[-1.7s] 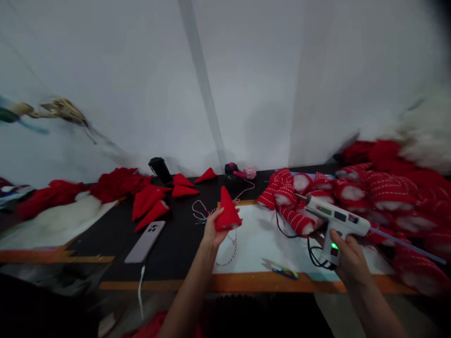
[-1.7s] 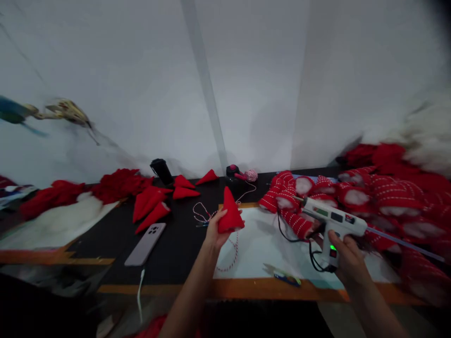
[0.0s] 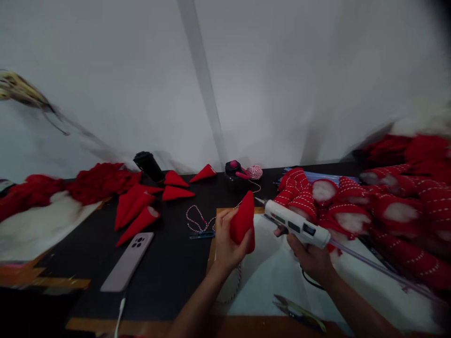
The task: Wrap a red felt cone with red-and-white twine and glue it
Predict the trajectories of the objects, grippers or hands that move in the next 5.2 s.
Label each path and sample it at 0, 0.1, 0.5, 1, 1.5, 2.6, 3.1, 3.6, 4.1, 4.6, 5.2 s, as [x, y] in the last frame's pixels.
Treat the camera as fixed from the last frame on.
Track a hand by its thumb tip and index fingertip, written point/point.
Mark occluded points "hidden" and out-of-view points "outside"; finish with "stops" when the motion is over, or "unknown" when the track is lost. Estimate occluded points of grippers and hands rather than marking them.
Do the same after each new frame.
red felt cone: [244, 223] [243, 226] [246, 234] [247, 241] [211, 212] [195, 237] [241, 250] [248, 262] [254, 277] [241, 283] [238, 286]
white hot glue gun: [296, 225] [299, 224] [295, 221] [295, 221] [281, 226] [291, 277] stops
left hand: [249, 230]/[239, 211] [248, 229]/[237, 210] [239, 227]/[248, 212] [240, 231]/[252, 217] [199, 207]/[215, 201] [185, 227]/[198, 217] [251, 248]/[245, 223] [257, 264]/[248, 230] [260, 276]/[264, 244] [246, 276]/[235, 236] [238, 272]/[223, 235]
right hand: [286, 235]/[280, 238] [286, 234]/[281, 238] [289, 230]/[280, 238] [288, 230]/[285, 242] [274, 229]/[275, 240] outside [278, 224]/[273, 225] [268, 210]/[265, 211] [266, 208]/[263, 209] [258, 218]/[257, 221] [256, 234]/[255, 234]

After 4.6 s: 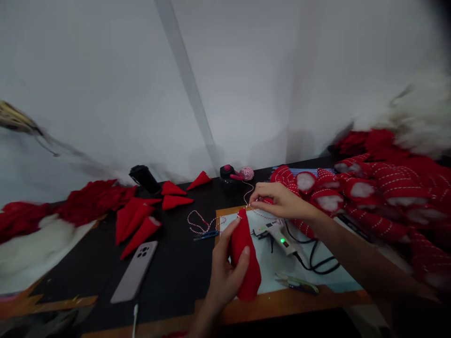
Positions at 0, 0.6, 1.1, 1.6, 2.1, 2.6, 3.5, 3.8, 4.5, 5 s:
red felt cone: [245, 256] [243, 258] [236, 268] [240, 242] [252, 221] [267, 230] [270, 245] [271, 244] [272, 247] [287, 252]
left hand: [248, 250]/[236, 222] [242, 248]/[226, 223] [227, 245]/[218, 222] [244, 241]/[232, 236] [250, 226]/[244, 219] [243, 220]/[246, 224] [259, 213]/[244, 222] [252, 220]/[246, 221] [250, 220]/[251, 230] [261, 224]/[262, 237]
right hand: [253, 204]/[252, 207] [252, 215]/[251, 215] [249, 227]/[247, 228] [255, 265]/[240, 277] [254, 233]/[252, 207] [266, 233]/[265, 206] [273, 246]/[262, 221] [274, 246]/[264, 221] [279, 241]/[266, 223] [284, 235]/[278, 219]

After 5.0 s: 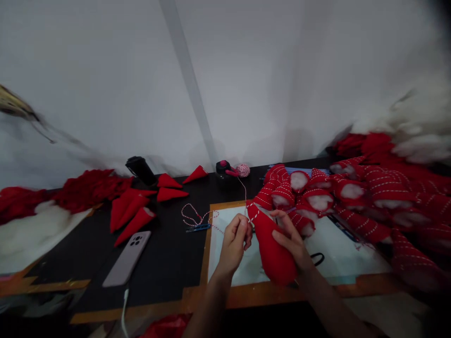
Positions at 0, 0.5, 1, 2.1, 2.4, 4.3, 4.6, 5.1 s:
red felt cone: [271, 246] [271, 240] [269, 234] [273, 235] [270, 233] [337, 230] [306, 240] [328, 253]
ball of red-and-white twine: [243, 170] [243, 170] [243, 170] [243, 170] [243, 170] hidden [245, 201] [239, 193]
left hand: [248, 218]/[248, 231] [251, 221]/[251, 232] [255, 222]/[256, 231] [254, 225]/[255, 235] [249, 227]/[251, 237] unknown
right hand: [269, 230]/[266, 215] [273, 232]/[268, 216] [271, 231]/[272, 213] [276, 235]/[274, 214] [270, 237]/[274, 218] [344, 224]/[328, 221] [314, 232]/[311, 230] [336, 244]/[322, 233]

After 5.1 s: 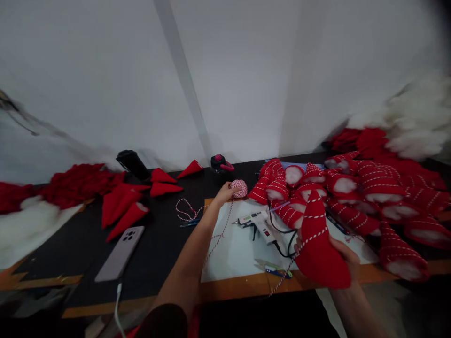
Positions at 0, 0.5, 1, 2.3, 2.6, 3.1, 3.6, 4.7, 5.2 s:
red felt cone: [319, 246] [299, 236] hidden hidden [303, 239] [302, 241] [301, 244] [302, 239] hidden
ball of red-and-white twine: [233, 188] [229, 183] [235, 200] [237, 201] [225, 188] [226, 197] [225, 199] [233, 182] [234, 182]
right hand: [327, 237]/[314, 227] [304, 230]/[298, 221] unknown

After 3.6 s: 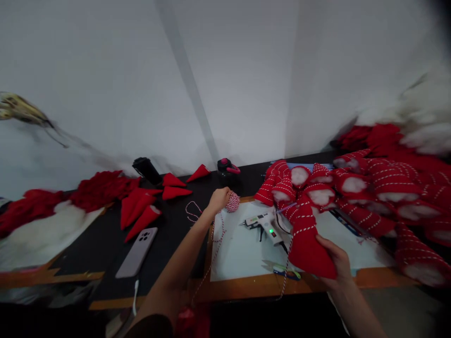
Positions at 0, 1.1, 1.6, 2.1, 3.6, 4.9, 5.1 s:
red felt cone: [308, 244] [310, 239] hidden hidden [284, 231] [278, 227] [279, 223]
ball of red-and-white twine: [232, 201] [239, 184] stops
left hand: [230, 194]/[232, 195] [235, 151]/[234, 158] unknown

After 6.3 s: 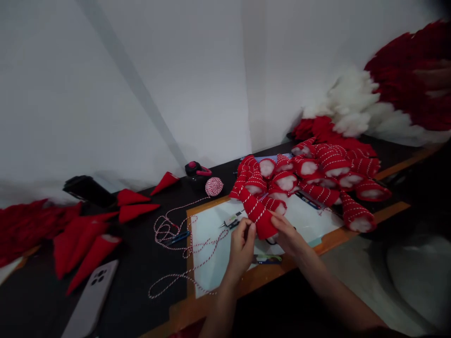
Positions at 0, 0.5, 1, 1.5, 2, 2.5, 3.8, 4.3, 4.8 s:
red felt cone: [259, 215] [263, 221] [256, 213] [256, 200] [261, 206] [266, 210] [238, 256] [239, 248] [239, 248]
white hot glue gun: [234, 221] [234, 221] [234, 221] [234, 221] [234, 221] [234, 221] [240, 223] [284, 212] [289, 275]
right hand: [270, 217]/[261, 211] [272, 214]/[263, 211] [263, 208]/[259, 201] [260, 203]/[266, 187] [269, 199]/[263, 195] [271, 204]/[262, 201] [248, 231]/[246, 216] [286, 231]/[291, 220] [296, 289]/[289, 282]

